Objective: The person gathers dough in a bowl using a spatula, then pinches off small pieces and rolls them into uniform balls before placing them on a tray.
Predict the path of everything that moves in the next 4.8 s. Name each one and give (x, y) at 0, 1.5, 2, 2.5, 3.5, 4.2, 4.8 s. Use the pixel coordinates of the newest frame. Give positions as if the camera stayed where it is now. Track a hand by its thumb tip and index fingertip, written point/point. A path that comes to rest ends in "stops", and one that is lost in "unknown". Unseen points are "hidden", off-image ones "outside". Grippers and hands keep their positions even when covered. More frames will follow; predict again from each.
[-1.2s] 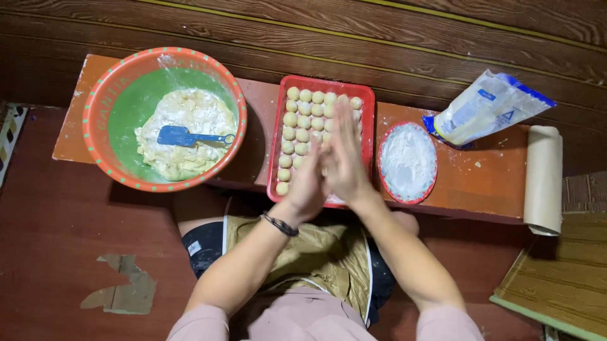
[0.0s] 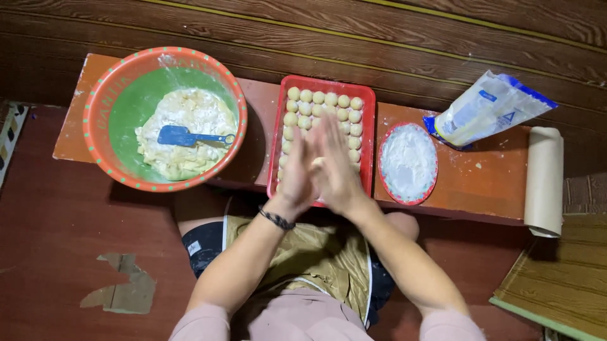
small yellow dough ball: (318, 163) hidden (317, 160) (326, 163) (342, 169) (333, 164) (326, 159)
left hand: (293, 128)/(326, 117) (313, 149)/(337, 122) (296, 118)/(335, 114) (301, 139)/(343, 121) (335, 157)/(343, 146) (304, 130)/(335, 132) (314, 140)/(337, 143)
right hand: (312, 164)/(317, 119) (294, 187)/(304, 130) (300, 160)/(314, 118) (296, 170)/(303, 121) (351, 125)/(346, 92) (306, 159)/(308, 124) (349, 142)/(348, 113)

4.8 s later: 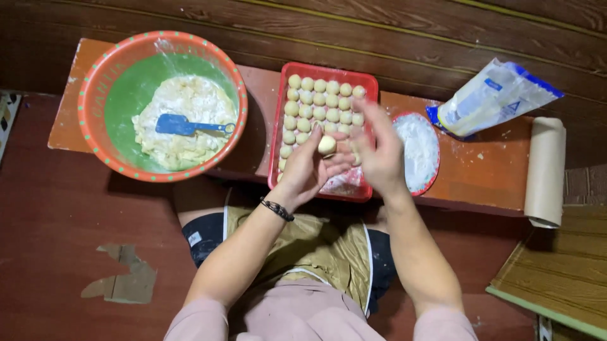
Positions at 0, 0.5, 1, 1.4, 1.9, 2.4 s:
small yellow dough ball: (327, 145) (331, 164) (340, 175) (329, 176) stops
left hand: (316, 125)/(339, 128) (328, 134)/(345, 153) (305, 157)/(304, 156) (290, 158)/(291, 161) stops
right hand: (353, 127)/(353, 97) (326, 171)/(330, 151) (328, 182)/(333, 167) (324, 184)/(329, 169) (327, 185)/(333, 171) (329, 183)/(336, 170)

